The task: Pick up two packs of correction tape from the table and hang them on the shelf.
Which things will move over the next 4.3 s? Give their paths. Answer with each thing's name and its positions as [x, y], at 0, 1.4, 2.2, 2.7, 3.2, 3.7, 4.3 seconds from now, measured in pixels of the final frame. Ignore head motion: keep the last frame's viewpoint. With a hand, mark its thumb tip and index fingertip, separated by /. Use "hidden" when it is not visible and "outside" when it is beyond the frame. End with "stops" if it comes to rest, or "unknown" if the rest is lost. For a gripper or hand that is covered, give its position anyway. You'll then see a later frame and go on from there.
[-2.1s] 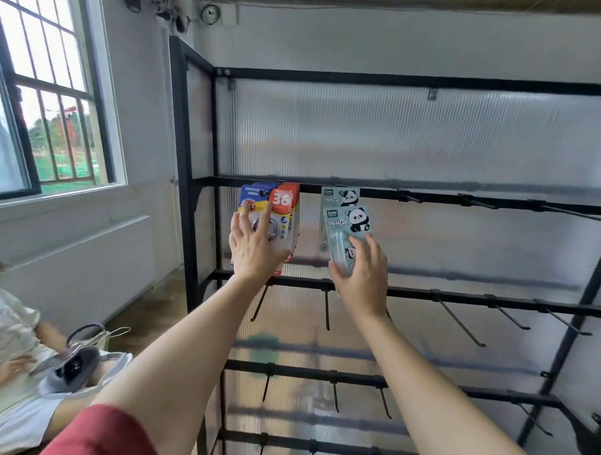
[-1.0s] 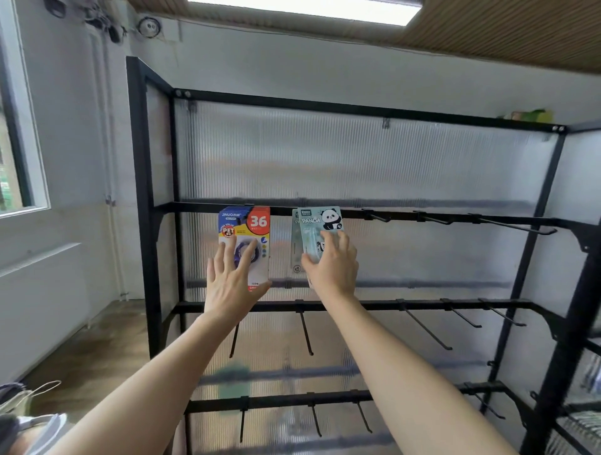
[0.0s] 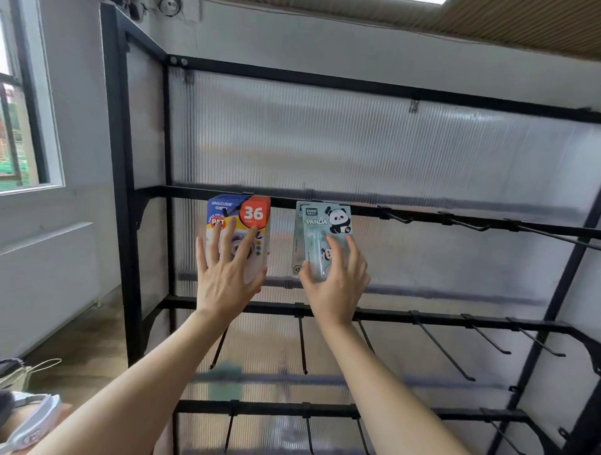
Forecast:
blue and red correction tape pack: [238, 241] [235, 254] hidden hidden hidden hidden hidden
green panda correction tape pack: [328, 241] [319, 255] hidden hidden hidden hidden hidden
left hand: [264, 269]/[249, 224] [266, 398]/[251, 338] outside unknown
right hand: [303, 259]/[325, 236] [319, 403]/[334, 351] outside unknown

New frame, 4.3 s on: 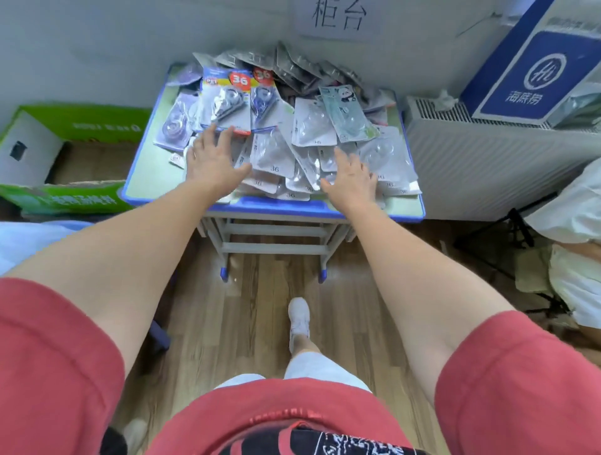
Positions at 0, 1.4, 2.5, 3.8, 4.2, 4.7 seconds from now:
beige correction tape pack: hidden [297, 59] [287, 54] [311, 348] outside outside
beige correction tape pack: hidden [335, 73] [340, 73] [395, 388] outside outside
left hand: [247, 161]/[227, 124] [314, 66]/[309, 55] [303, 84]/[289, 47] [319, 401]/[314, 336] outside outside
right hand: [324, 176]/[339, 145] [330, 72]/[343, 73] [330, 88]/[344, 71] [372, 413]/[397, 385] outside outside

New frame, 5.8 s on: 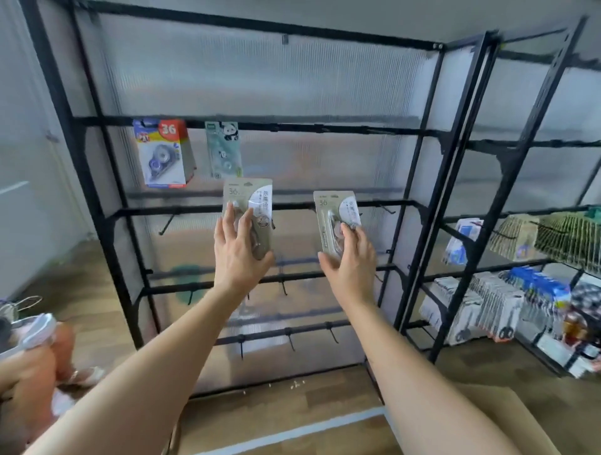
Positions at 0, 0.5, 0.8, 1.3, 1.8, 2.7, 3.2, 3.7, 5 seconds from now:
beige correction tape pack: [248, 218] [281, 151] [288, 141] [285, 148] [284, 147] [278, 145] [266, 142] [266, 142] hidden
beige correction tape pack: [338, 228] [341, 162] [337, 147] [337, 145] [336, 143] [330, 143] [286, 147] [283, 150] [276, 147]
left hand: [270, 253]/[248, 210] [293, 179]/[276, 145] [297, 170]/[281, 136] [297, 177]/[283, 147] [296, 173]/[280, 145] [277, 175]/[265, 144] [251, 170]/[236, 140] [252, 169]/[237, 140] [253, 202]/[242, 176]
right hand: [319, 253]/[342, 228] [327, 179]/[343, 163] [326, 163]/[340, 146] [323, 163]/[337, 147] [322, 160]/[337, 143] [315, 161]/[331, 142] [274, 164]/[287, 147] [270, 170]/[284, 151] [286, 208]/[289, 183]

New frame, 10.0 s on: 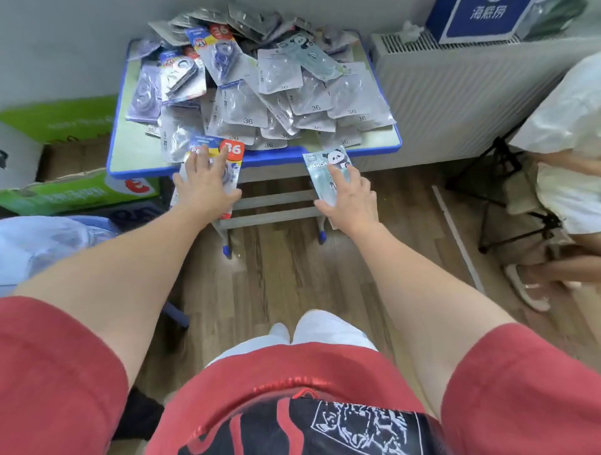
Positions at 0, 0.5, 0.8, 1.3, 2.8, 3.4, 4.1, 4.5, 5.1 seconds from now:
blue and red correction tape pack: [209, 176] [298, 321] [372, 391] outside hidden hidden hidden hidden hidden
green panda correction tape pack: [332, 183] [425, 342] [498, 451] outside hidden hidden hidden hidden hidden
left hand: [237, 185]/[221, 142] [325, 335]/[312, 289] [397, 413]/[394, 359] outside unknown
right hand: [318, 199]/[333, 163] [408, 357]/[428, 319] outside/[510, 428] outside unknown

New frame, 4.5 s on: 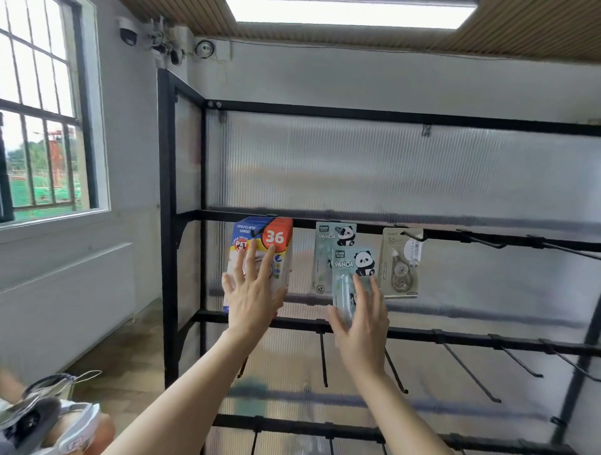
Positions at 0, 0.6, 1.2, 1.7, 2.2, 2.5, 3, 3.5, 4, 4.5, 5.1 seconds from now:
green panda correction tape pack: [354, 287] [342, 261] [339, 263] [337, 259] [335, 257] [335, 257] hidden hidden hidden hidden hidden
left hand: [287, 291]/[269, 248] [283, 275]/[273, 242] [280, 284]/[266, 248] [276, 285]/[269, 253] [274, 297]/[264, 254] [272, 404]/[263, 348] outside unknown
right hand: [329, 301]/[353, 273] [316, 269]/[340, 240] [311, 275]/[336, 248] [319, 276]/[339, 240] [323, 332]/[344, 294] [336, 437]/[353, 382] outside unknown

